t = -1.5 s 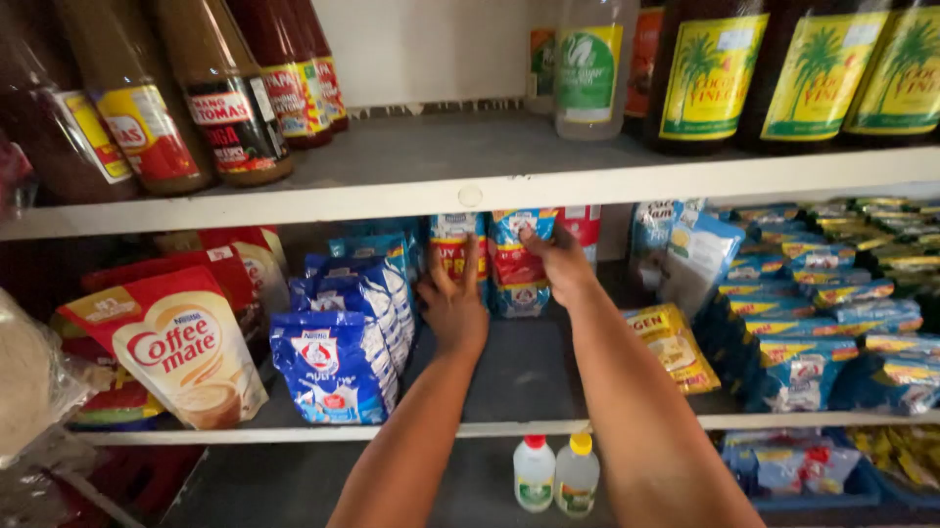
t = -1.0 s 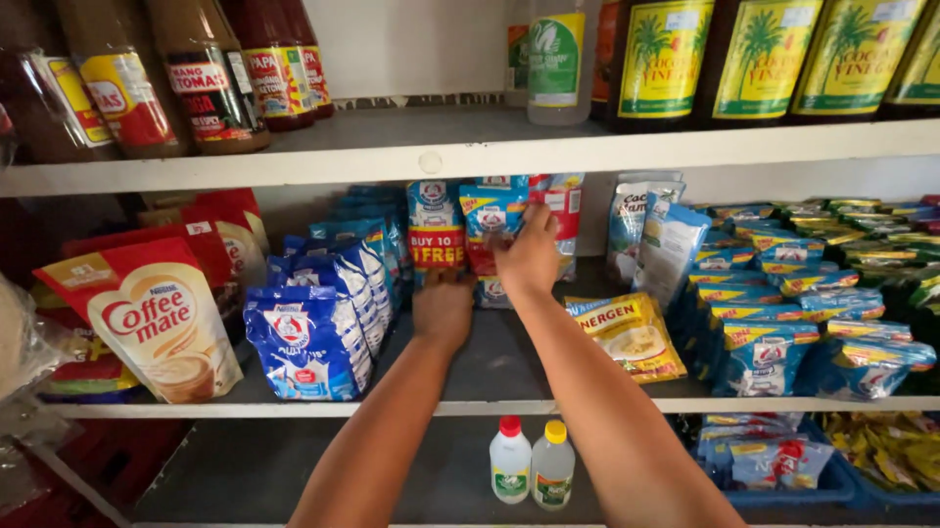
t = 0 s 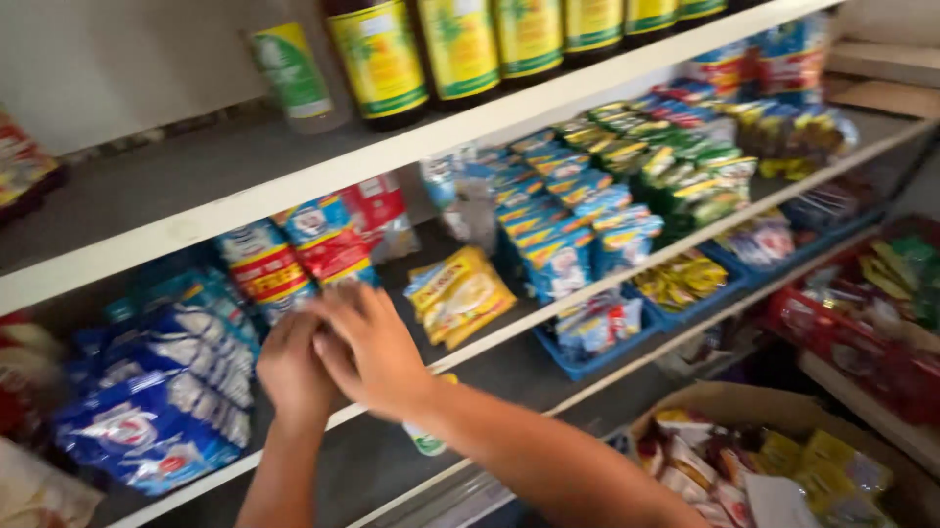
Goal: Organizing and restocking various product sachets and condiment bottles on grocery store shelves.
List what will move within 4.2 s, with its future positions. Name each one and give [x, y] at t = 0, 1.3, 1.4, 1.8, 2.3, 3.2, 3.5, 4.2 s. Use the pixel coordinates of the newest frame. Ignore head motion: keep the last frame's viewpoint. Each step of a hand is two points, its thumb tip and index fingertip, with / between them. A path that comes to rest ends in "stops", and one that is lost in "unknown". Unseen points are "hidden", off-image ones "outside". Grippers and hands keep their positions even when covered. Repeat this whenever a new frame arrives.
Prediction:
blue Bear Brand milk bundle with red band: [793, 62] [793, 62] [793, 62] [793, 62] [804, 54] [789, 66] [801, 60] outside
left hand: [332, 328]/[326, 315] outside outside outside/[936, 98] [837, 73]/[786, 70] [811, 82]/[757, 87] [821, 80]/[765, 81] outside
right hand: [322, 345]/[305, 304] outside outside [905, 135]/[904, 122] [825, 89]/[837, 83] [856, 92]/[867, 73] [856, 87]/[870, 69] outside

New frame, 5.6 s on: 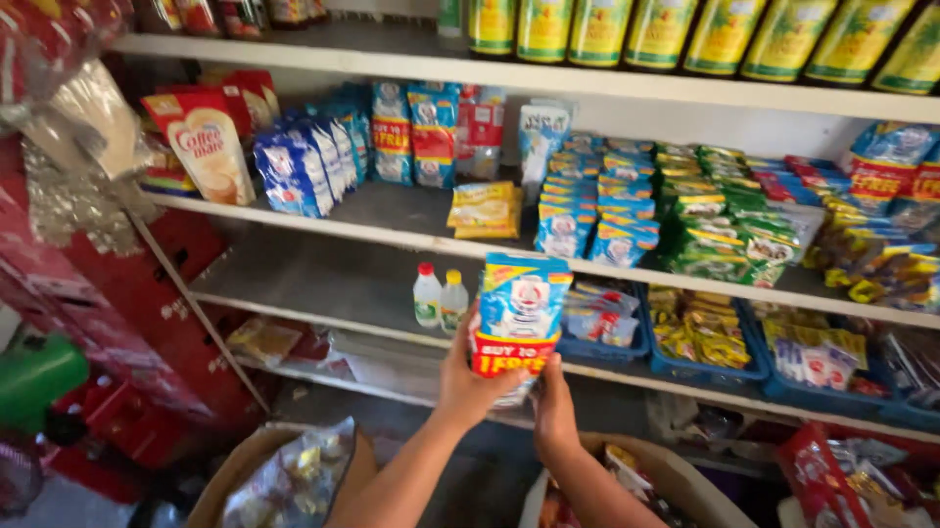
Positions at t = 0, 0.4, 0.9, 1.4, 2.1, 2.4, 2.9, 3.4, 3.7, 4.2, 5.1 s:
blue Bear Brand milk bundle with red band: [517, 334] [399, 196] [396, 162] [401, 158] [397, 160] [401, 165] [395, 171] [387, 184] stops
left hand: [525, 372]/[481, 307] [385, 229]/[356, 183] [368, 173]/[358, 149] [375, 172]/[344, 141] [368, 183]/[362, 178] [372, 201]/[370, 184] [381, 212]/[371, 196] [384, 218]/[370, 219] [424, 265]/[421, 269] [706, 441]/[706, 439] outside
right hand: [558, 360]/[532, 346] [382, 224]/[397, 198] [379, 205]/[395, 165] [380, 200]/[406, 157] [380, 194]/[400, 155] [382, 203]/[406, 159] [383, 221]/[393, 179] [392, 258]/[394, 228] [439, 300]/[442, 270] [712, 463]/[716, 436] outside

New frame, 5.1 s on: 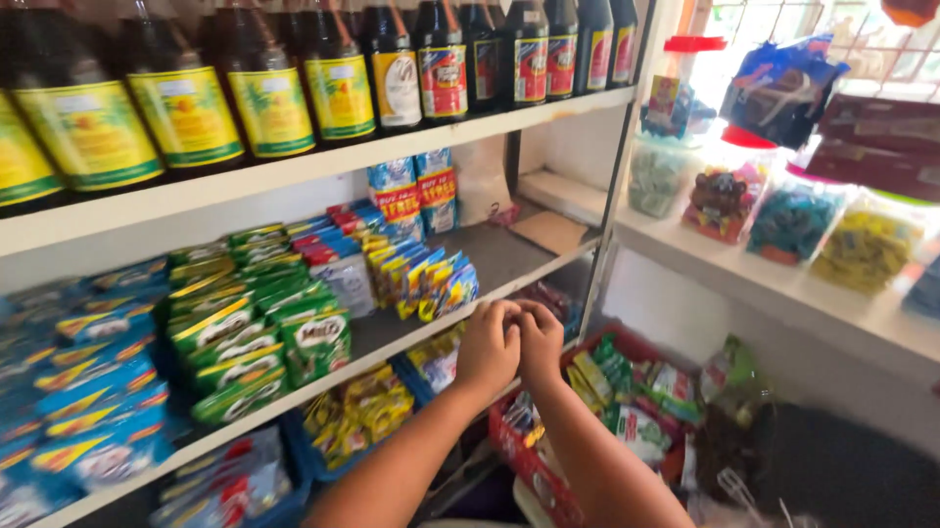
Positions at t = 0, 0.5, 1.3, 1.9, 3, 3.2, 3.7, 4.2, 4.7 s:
blue Bear Brand milk bundle with red band: [436, 191] [436, 191] [457, 180] [460, 186] [556, 218] [641, 328] outside outside outside
left hand: [513, 327]/[513, 311] [513, 208]/[504, 205] [450, 162]/[444, 139] [455, 177]/[443, 137] [531, 215]/[551, 181] [595, 340]/[627, 327] outside outside outside
right hand: [521, 313]/[513, 305] [500, 217]/[508, 206] [482, 225]/[484, 195] [475, 222]/[486, 193] [521, 241]/[552, 215] [584, 303]/[612, 260] unknown

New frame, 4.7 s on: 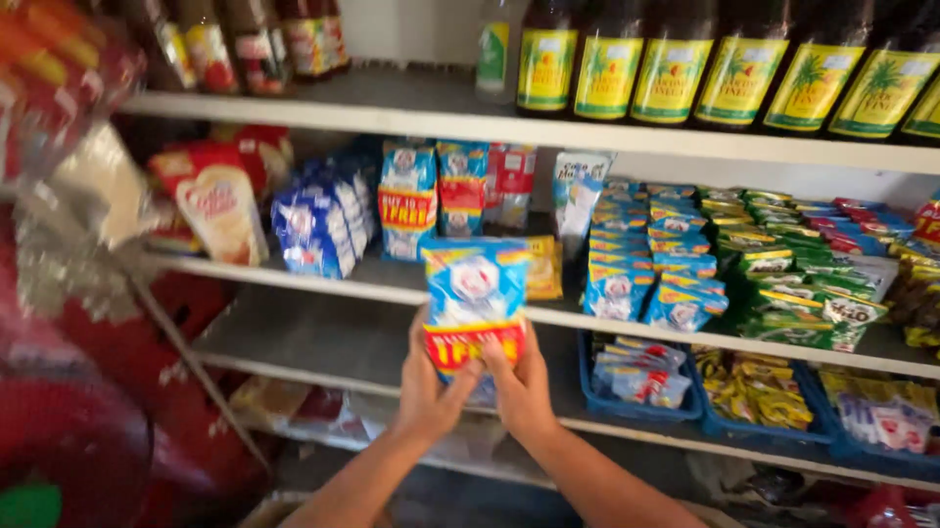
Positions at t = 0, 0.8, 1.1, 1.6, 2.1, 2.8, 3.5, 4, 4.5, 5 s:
blue Bear Brand milk bundle with red band: [476, 320] [462, 204] [465, 201] [461, 192] [456, 195] [450, 206] [460, 219] stops
left hand: [478, 358]/[441, 303] [442, 221]/[417, 183] [422, 224]/[407, 177] [409, 226]/[410, 180] [422, 224]/[413, 185] [415, 227]/[404, 197] [740, 424]/[748, 408] outside outside outside
right hand: [494, 344]/[504, 311] [457, 206]/[481, 192] [461, 205]/[487, 190] [435, 214]/[492, 185] [437, 219]/[451, 182] [419, 239]/[421, 204] [728, 427]/[730, 449] outside outside outside

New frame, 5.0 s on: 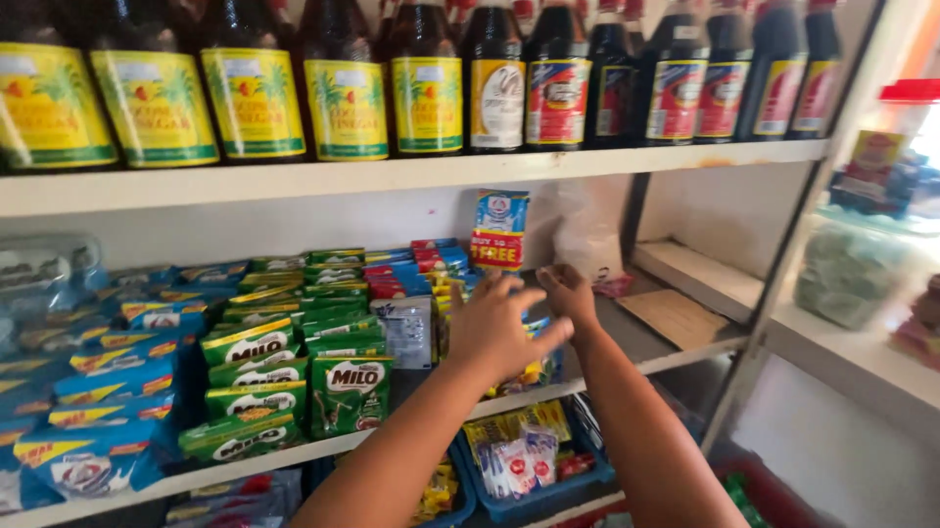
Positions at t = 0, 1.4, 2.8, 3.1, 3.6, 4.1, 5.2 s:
blue Bear Brand milk bundle with red band: [498, 239] [566, 246] outside outside outside outside outside
left hand: [564, 334]/[537, 297] [549, 312]/[529, 304] unknown
right hand: [543, 272]/[543, 275] [545, 274]/[562, 245] unknown

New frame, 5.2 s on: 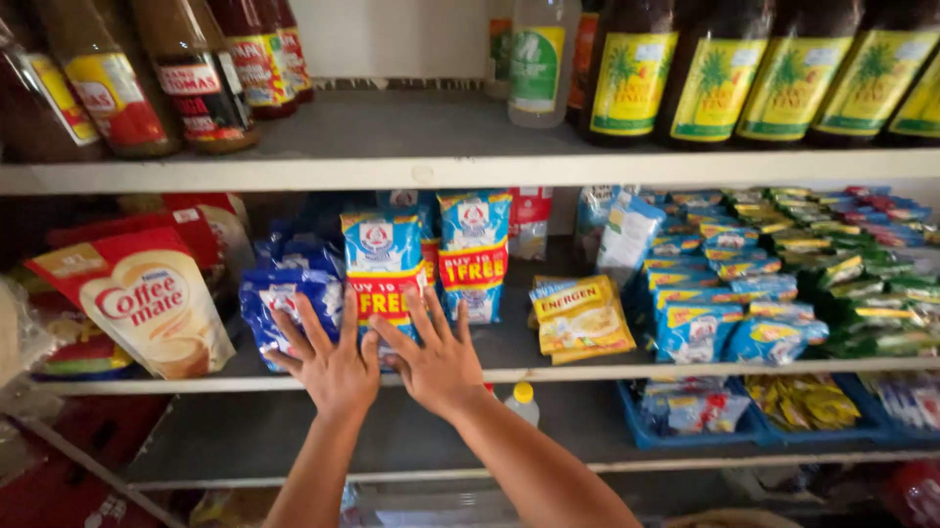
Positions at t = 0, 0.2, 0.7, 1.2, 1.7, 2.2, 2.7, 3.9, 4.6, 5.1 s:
stack of yellow Energen sachets: [582, 318] [582, 318] [582, 318] [582, 318] [601, 309] [589, 314] [504, 309] [492, 311] [489, 306] [480, 308]
left hand: [374, 329]/[351, 293] [371, 331]/[345, 298] [422, 367]/[379, 340] [584, 300]/[527, 267] [612, 321]/[582, 292] [599, 343]/[562, 298] [507, 340]/[467, 299] [498, 321]/[492, 270] [506, 324]/[497, 286] [484, 326]/[482, 302]
right hand: [391, 359]/[374, 317] [387, 365]/[371, 323] [500, 464]/[504, 412] [795, 501]/[791, 454] [823, 514]/[804, 466] [643, 376]/[707, 301] [516, 332]/[542, 269] [499, 345]/[515, 271] [495, 344]/[517, 265] [497, 346]/[526, 259]

